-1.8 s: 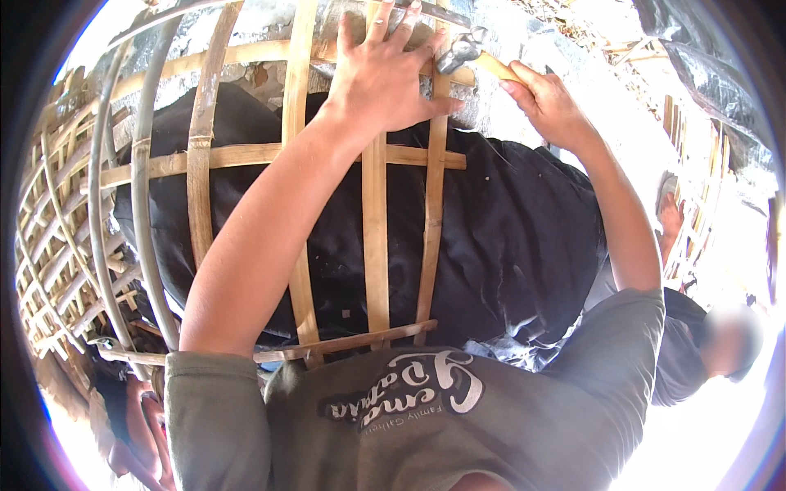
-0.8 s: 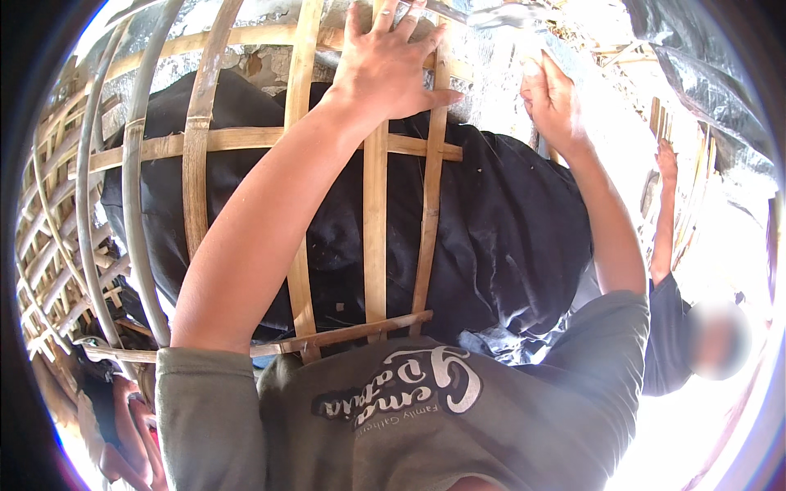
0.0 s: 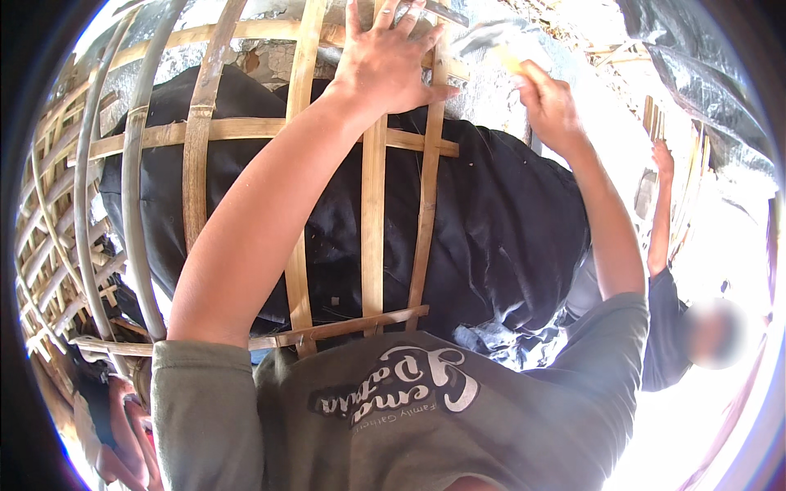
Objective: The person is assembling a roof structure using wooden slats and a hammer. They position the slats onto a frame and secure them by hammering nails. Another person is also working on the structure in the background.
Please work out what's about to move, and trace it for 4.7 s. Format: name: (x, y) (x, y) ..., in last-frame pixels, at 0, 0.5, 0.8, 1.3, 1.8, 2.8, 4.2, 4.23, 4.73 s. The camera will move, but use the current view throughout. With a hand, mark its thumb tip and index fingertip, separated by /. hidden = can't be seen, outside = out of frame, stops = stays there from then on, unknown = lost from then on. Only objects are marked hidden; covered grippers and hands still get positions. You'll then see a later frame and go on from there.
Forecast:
hammer with wooden handle: (512, 64) (496, 77) (505, 78) (524, 70) (498, 77) (547, 110) (537, 117) (534, 118) (540, 114)
bamboo slat lattice panel: (295, 141) (300, 139) (299, 141) (303, 141) (302, 138) (256, 124) (264, 118) (264, 120) (259, 114)
left hand: (450, 79)/(437, 15) (452, 82)/(438, 21) (459, 88)/(440, 15) (466, 100)/(452, 23) (483, 95)/(463, 6) (408, 30)/outside (190, 41)/(158, 60) (191, 42)/(159, 61) (179, 39)/(151, 58)
right hand: (511, 79)/(512, 70) (503, 87)/(506, 76) (511, 89)/(509, 85) (513, 83)/(511, 78) (509, 83)/(510, 87) (574, 74)/(558, 76) (557, 72)/(545, 68) (556, 73)/(543, 69) (565, 72)/(543, 67)

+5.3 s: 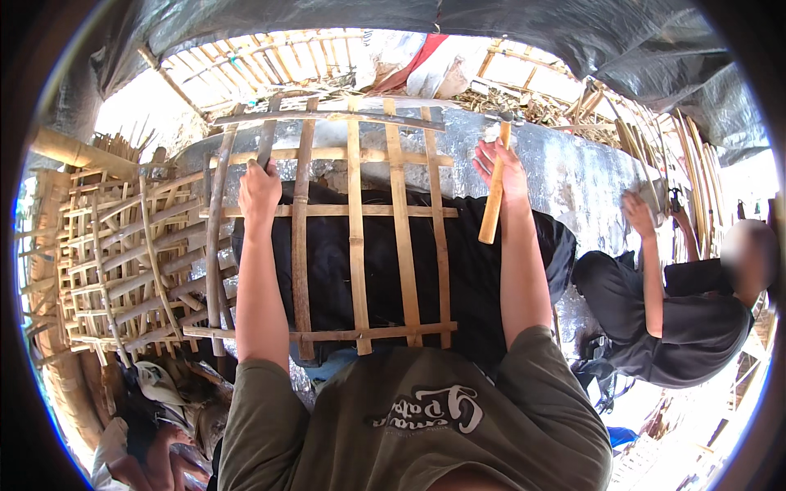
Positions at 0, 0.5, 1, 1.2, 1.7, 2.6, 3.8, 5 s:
bamboo slat lattice panel: (329, 214) (282, 177) (197, 133) (196, 158) (294, 183) (326, 198) (334, 211) (324, 167)
left hand: (271, 160)/(258, 171) (208, 110)/(199, 126) unknown
right hand: (499, 139)/(490, 143) (506, 138)/(498, 137) (502, 137)/(492, 135) (508, 137)/(498, 135) (502, 141)/(491, 142) (506, 139)/(495, 142) (502, 139)/(494, 140) (513, 140)/(507, 140)

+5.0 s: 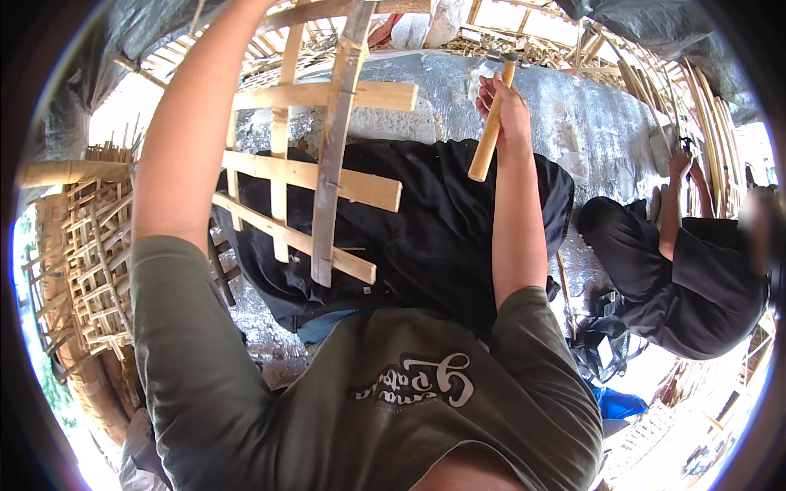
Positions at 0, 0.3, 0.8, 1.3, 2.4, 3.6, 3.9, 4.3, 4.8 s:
hammer with wooden handle: (495, 114) (502, 116) (493, 114) (491, 117) (478, 119) stops
bamboo slat lattice panel: (289, 129) (269, 125) (289, 171) (294, 176) (289, 172) stops
left hand: outside outside (378, 104)/(367, 97) (380, 131)/(373, 131) (388, 132)/(375, 129) stops
right hand: (495, 76)/(489, 77) (500, 77)/(493, 78) (495, 77)/(488, 79) (485, 77)/(480, 80) (463, 80)/(458, 90) (455, 82)/(449, 93) stops

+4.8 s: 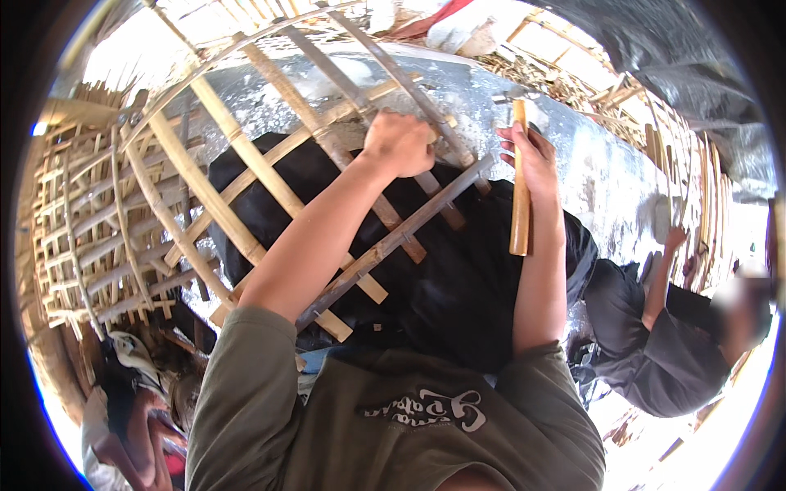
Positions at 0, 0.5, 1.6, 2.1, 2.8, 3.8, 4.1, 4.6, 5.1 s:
hammer with wooden handle: (521, 167) (550, 130) (497, 136) (506, 127) (516, 129) (533, 119) (536, 123) (533, 127) (533, 132)
bamboo slat lattice panel: (297, 162) (297, 163) (296, 163) (296, 163) (299, 156) (315, 183) (319, 178) (323, 189) (326, 185)
left hand: (425, 149)/(412, 145) (421, 148)/(406, 142) (423, 152)/(407, 148) (421, 151)/(406, 149) (420, 152)/(407, 146) (431, 165)/(422, 152) (438, 158)/(431, 152) (413, 122)/(374, 102) (407, 137)/(370, 110)
right hand: (515, 122)/(501, 129) (542, 104)/(530, 98) (492, 141)/(497, 132) (505, 132)/(511, 129) (513, 132)/(517, 130) (532, 126)/(536, 125) (532, 129)/(537, 128) (529, 132)/(532, 129) (527, 133)/(531, 129)

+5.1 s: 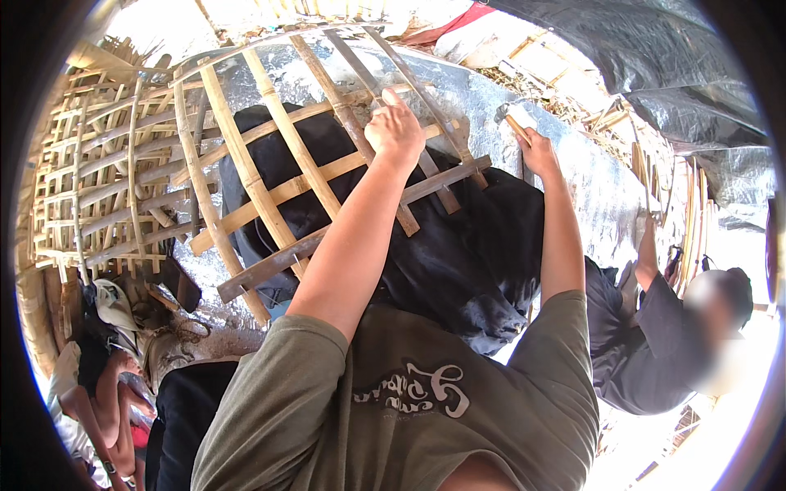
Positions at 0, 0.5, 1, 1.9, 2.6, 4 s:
bamboo slat lattice panel: (332, 153) (333, 137) (336, 104) (352, 109) (347, 112) (345, 85)
left hand: (409, 120)/(380, 94) (419, 120)/(391, 89) (416, 91)/(394, 70) (409, 136)/(406, 119) (407, 125)/(399, 107) (415, 98)/(380, 82)

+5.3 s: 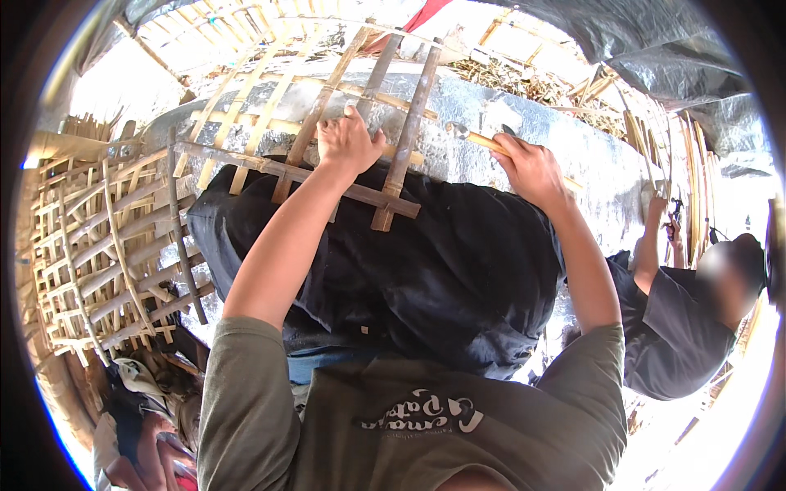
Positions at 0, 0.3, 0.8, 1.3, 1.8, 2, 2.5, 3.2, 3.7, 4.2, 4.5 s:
hammer with wooden handle: (502, 150) (499, 146) (485, 151) (466, 140) (455, 146) (452, 140) (451, 147) (454, 148) (452, 148) (444, 133) (445, 134)
left hand: (378, 132)/(343, 108) (374, 114)/(336, 93) (377, 109)/(335, 98) (373, 110)/(337, 98) stops
right hand: (495, 151)/(498, 141) (493, 150)/(497, 143) (483, 156)/(487, 148) (459, 147)/(460, 133) (464, 142)/(446, 137) (462, 140)/(447, 133) (458, 141)/(445, 135) (459, 142)/(452, 137) (458, 145)/(452, 142) (451, 137)/(452, 134) (446, 138)/(451, 132)

